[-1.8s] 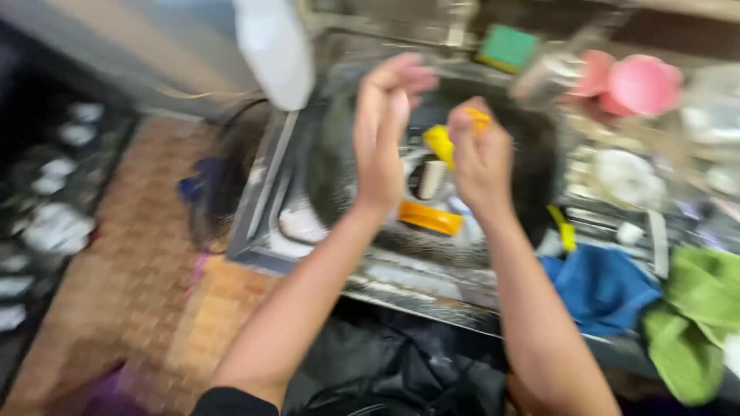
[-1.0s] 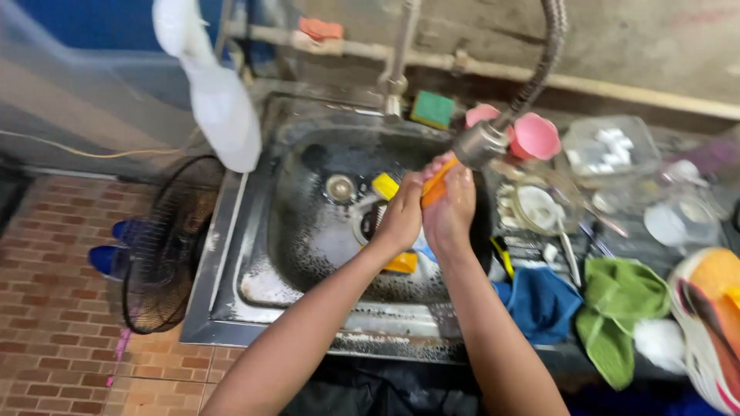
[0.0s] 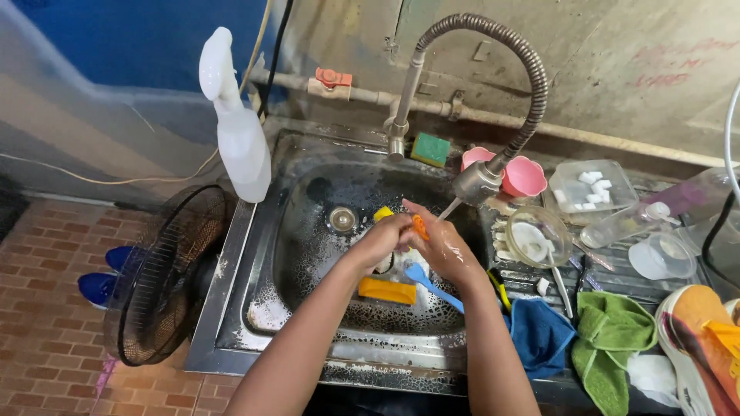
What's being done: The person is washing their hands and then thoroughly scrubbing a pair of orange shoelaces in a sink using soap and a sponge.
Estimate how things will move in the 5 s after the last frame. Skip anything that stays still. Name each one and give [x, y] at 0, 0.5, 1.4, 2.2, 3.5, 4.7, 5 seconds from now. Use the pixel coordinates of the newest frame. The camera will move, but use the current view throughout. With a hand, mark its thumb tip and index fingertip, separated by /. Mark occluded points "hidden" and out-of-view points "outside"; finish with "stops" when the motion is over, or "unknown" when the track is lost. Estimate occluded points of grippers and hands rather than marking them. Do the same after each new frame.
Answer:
orange shoelaces: [420, 228] [426, 217] [447, 220] [438, 207] [421, 225] [404, 226] [413, 224]
left hand: [408, 219]/[411, 235] [390, 190]/[399, 208] [417, 227]/[430, 249] [423, 214]/[432, 220] [406, 175]/[397, 143] [395, 204]/[405, 228] [390, 205]/[382, 220]
right hand: [400, 235]/[402, 204] [420, 206]/[408, 231] [489, 200]/[453, 221] [452, 198]/[437, 189] [443, 203]/[413, 209] [386, 237]/[391, 204] [426, 200]/[419, 232]

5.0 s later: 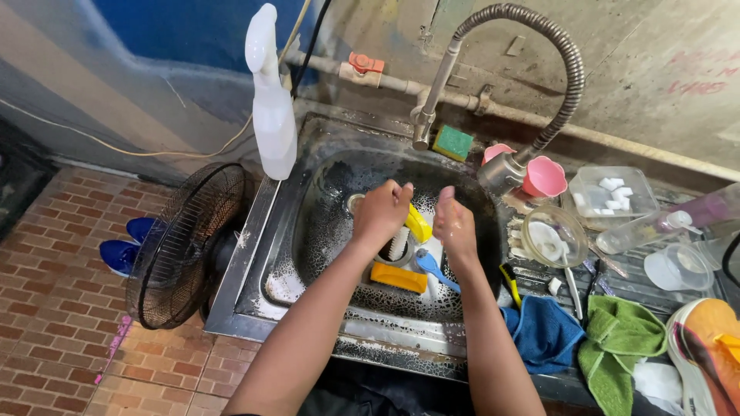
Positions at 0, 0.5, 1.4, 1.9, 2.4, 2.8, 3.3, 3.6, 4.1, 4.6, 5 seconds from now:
orange shoelaces: [435, 210] [451, 208] [438, 222] [456, 215] [439, 226] [445, 212] [447, 207] [446, 215] [440, 212] [442, 214] [422, 188]
white spray bottle: [273, 118] [273, 118] [287, 124] [399, 198] [414, 207] [344, 269] [329, 273] [288, 207] [264, 128] stops
left hand: [415, 189]/[404, 205] [412, 235]/[409, 218] [301, 70]/[289, 42] [464, 225]/[446, 204] [477, 226]/[449, 221] [475, 245]/[443, 245] [469, 236]/[440, 243] [358, 120]/[361, 149] [288, 56]/[291, 58] [271, 159]/[284, 130] [411, 188]/[427, 182]
right hand: [450, 187]/[440, 219] [434, 195]/[435, 206] [451, 199]/[427, 218] [487, 196]/[447, 206] [472, 196]/[429, 199] [467, 195]/[428, 198] [469, 196]/[430, 198] [468, 194]/[435, 201] [467, 190]/[432, 199] [469, 186]/[446, 213] [406, 202]/[398, 176]

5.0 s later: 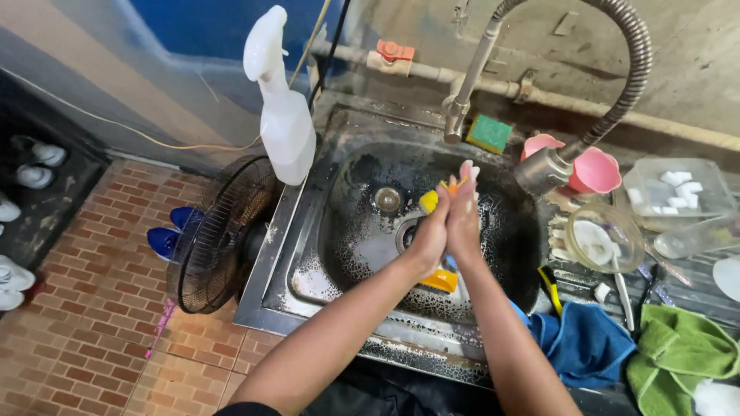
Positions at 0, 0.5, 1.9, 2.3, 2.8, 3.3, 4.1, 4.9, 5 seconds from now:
left hand: [441, 186]/[460, 179] [447, 197]/[453, 178] [437, 177]/[455, 170] [446, 185]/[461, 189] [432, 166]/[461, 171] [450, 195]/[457, 176] [429, 180]/[453, 173] [439, 183]/[451, 180] [439, 181]/[450, 178]
right hand: [435, 203]/[428, 175] [439, 202]/[434, 171] [419, 184]/[417, 154] [424, 195]/[425, 161] [430, 193]/[435, 157] [406, 200]/[427, 168] [427, 197]/[430, 164] [457, 191]/[467, 162] [467, 185]/[474, 156]

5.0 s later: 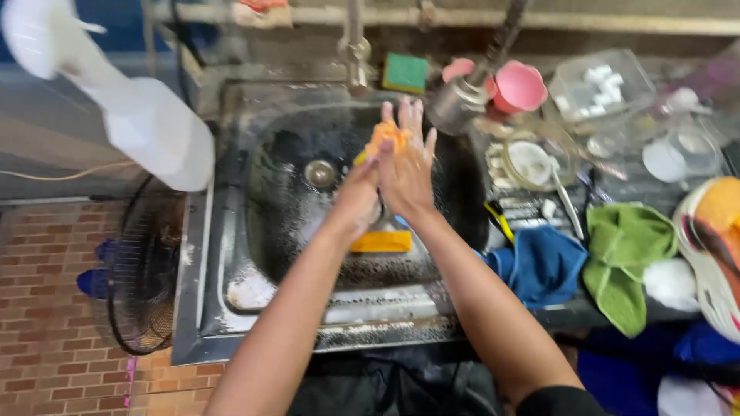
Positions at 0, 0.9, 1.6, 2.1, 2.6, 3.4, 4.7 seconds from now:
orange shoelaces: [387, 140] [423, 193] [463, 207] [458, 178] [416, 143] [330, 157] [388, 144]
left hand: [358, 143]/[370, 136] [406, 188]/[421, 177] [473, 218]/[482, 204] [466, 200]/[479, 198] [379, 156]/[386, 149] [339, 140]/[361, 128] [376, 139]/[393, 149]
right hand: [387, 140]/[387, 104] [438, 183]/[423, 168] [482, 206]/[491, 163] [456, 191]/[477, 152] [428, 127]/[409, 131] [334, 169]/[318, 148] [392, 134]/[377, 105]

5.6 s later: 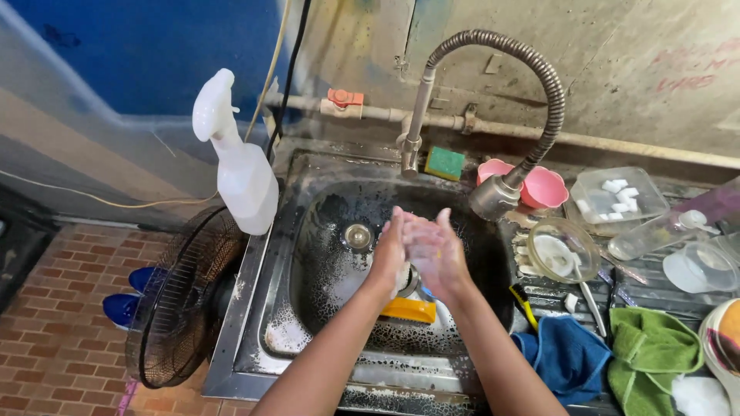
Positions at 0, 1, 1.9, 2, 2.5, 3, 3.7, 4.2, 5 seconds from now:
orange shoelaces: hidden [413, 230] [399, 232] [397, 232] [392, 236] [396, 235] [404, 232] [421, 213] [399, 242]
left hand: [398, 207]/[420, 220] [416, 222]/[435, 222] [396, 223]/[416, 219] [374, 217]/[390, 206] [387, 220]/[402, 220] [374, 207]/[415, 198] [390, 212]/[412, 210] [420, 231]/[420, 222] [407, 213]/[415, 222]
right hand: [451, 210]/[426, 204] [410, 231]/[408, 211] [380, 245]/[381, 220] [372, 261]/[374, 236] [411, 215]/[398, 211] [435, 195]/[427, 182] [401, 228]/[395, 229] [407, 231]/[409, 200] [401, 229]/[387, 205]

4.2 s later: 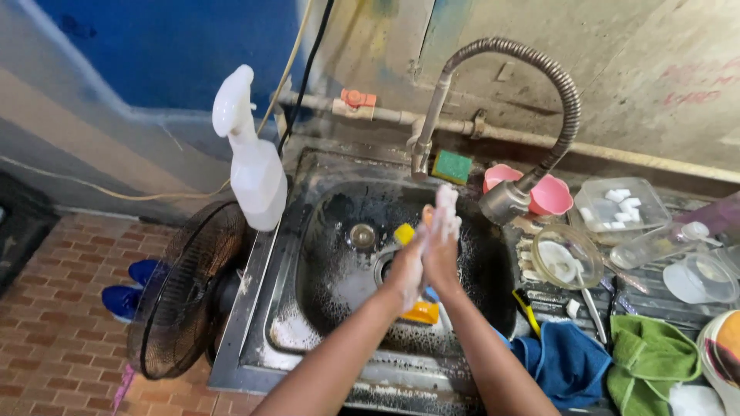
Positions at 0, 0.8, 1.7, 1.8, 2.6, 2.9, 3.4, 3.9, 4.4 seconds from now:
orange shoelaces: [429, 216] [408, 243] [427, 236] [423, 234] [407, 240] [439, 241] [458, 235] hidden hidden
left hand: [427, 234]/[426, 225] [416, 215]/[424, 224] [420, 230]/[430, 226] [420, 231]/[431, 226] [411, 221]/[424, 223] [429, 239]/[439, 237] [441, 245]/[445, 243] [408, 212]/[419, 193] [415, 220]/[453, 235]
right hand: [416, 232]/[418, 202] [410, 231]/[396, 206] [422, 229]/[408, 208] [407, 232]/[400, 210] [415, 231]/[415, 216] [440, 224]/[430, 211] [483, 212]/[453, 204] [446, 213]/[426, 202] [473, 210]/[454, 198]

